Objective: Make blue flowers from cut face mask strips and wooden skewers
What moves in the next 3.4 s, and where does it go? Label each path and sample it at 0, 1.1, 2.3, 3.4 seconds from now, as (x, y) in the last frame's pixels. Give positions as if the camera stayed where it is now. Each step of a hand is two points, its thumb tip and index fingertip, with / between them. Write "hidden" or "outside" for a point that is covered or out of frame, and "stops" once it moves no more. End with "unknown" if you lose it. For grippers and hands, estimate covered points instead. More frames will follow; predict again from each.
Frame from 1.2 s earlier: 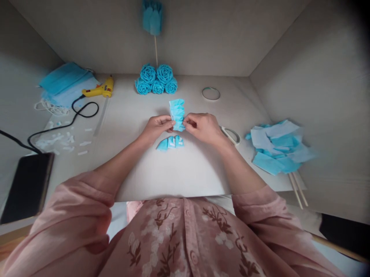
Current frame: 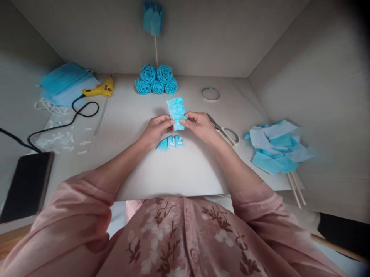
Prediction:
right hand: (179, 119)/(183, 125) (176, 122)/(180, 125) (185, 116)/(185, 122) (191, 107)/(185, 119)

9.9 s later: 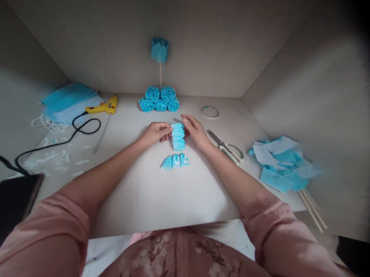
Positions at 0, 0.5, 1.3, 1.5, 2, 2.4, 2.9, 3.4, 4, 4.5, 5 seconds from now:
right hand: (182, 118)/(179, 118) (180, 123)/(177, 117) (185, 118)/(183, 114) (185, 118)/(182, 114) (184, 117)/(180, 116) (185, 118)/(180, 116) (179, 124)/(177, 117) (178, 127)/(176, 117) (176, 129)/(176, 116) (180, 124)/(179, 113) (178, 127)/(178, 115)

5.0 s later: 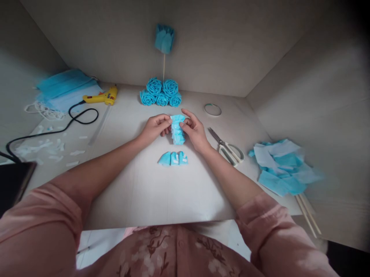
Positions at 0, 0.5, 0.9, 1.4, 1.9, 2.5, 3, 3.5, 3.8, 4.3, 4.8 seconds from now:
strip of joined blue mask petals: (178, 129) (178, 133) (177, 134) (177, 132) (179, 131) (179, 128) (176, 124) (176, 124) (173, 118) stops

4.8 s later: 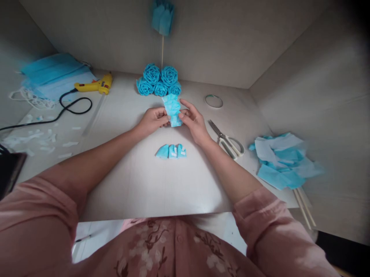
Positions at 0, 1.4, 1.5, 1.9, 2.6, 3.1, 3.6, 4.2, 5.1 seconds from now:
strip of joined blue mask petals: (173, 110) (170, 114) (170, 115) (169, 116) (164, 116) (172, 115) stops
blue mask petal with white tape: (182, 151) (182, 151) (182, 151) (182, 151) (183, 122) (178, 134) (190, 118) (183, 125) (195, 114)
blue mask petal with white tape: (173, 151) (173, 151) (173, 151) (173, 151) (177, 116) (173, 134) (177, 143) stops
left hand: (172, 119)/(169, 120) (173, 115)/(168, 120) (175, 115)/(169, 121) (172, 116)/(168, 121) (167, 116)/(163, 124) (173, 121)/(177, 115) (182, 135)/(177, 140) (172, 118)/(173, 121) (161, 110)/(166, 103)
right hand: (179, 113)/(179, 101) (188, 103)/(184, 98) (183, 119)/(177, 115) (184, 149)/(178, 149) (187, 121)/(187, 119) (181, 134)/(179, 130) (193, 118)/(194, 115) (188, 121)/(189, 115) (200, 115)/(201, 109)

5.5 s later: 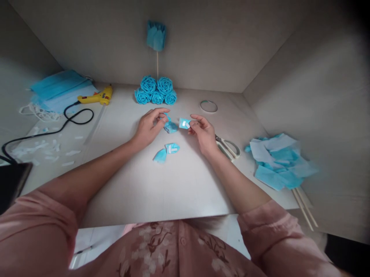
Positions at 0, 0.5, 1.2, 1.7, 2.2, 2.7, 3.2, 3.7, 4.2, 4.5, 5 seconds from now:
blue mask petal with white tape: (184, 123) (176, 127) (178, 125) (178, 125) (178, 128) (178, 127) (177, 126) (174, 129) (172, 128) (174, 127) (178, 125)
left hand: (166, 120)/(169, 113) (173, 128)/(175, 115) (175, 128)/(175, 130) (174, 129)/(174, 130) (172, 132)/(173, 133) (174, 131)/(174, 133) (170, 123)/(172, 124) (175, 130)/(175, 114) (173, 128)/(174, 112) (169, 121)/(170, 113) (174, 129)/(174, 131)
right hand: (189, 122)/(191, 117) (181, 127)/(180, 121) (179, 127)/(181, 119) (178, 129)/(180, 119) (177, 130)/(176, 121) (178, 131)/(178, 121) (179, 128)/(181, 118) (178, 131)/(176, 120) (178, 131)/(175, 119) (178, 129)/(179, 118) (177, 129)/(179, 119)

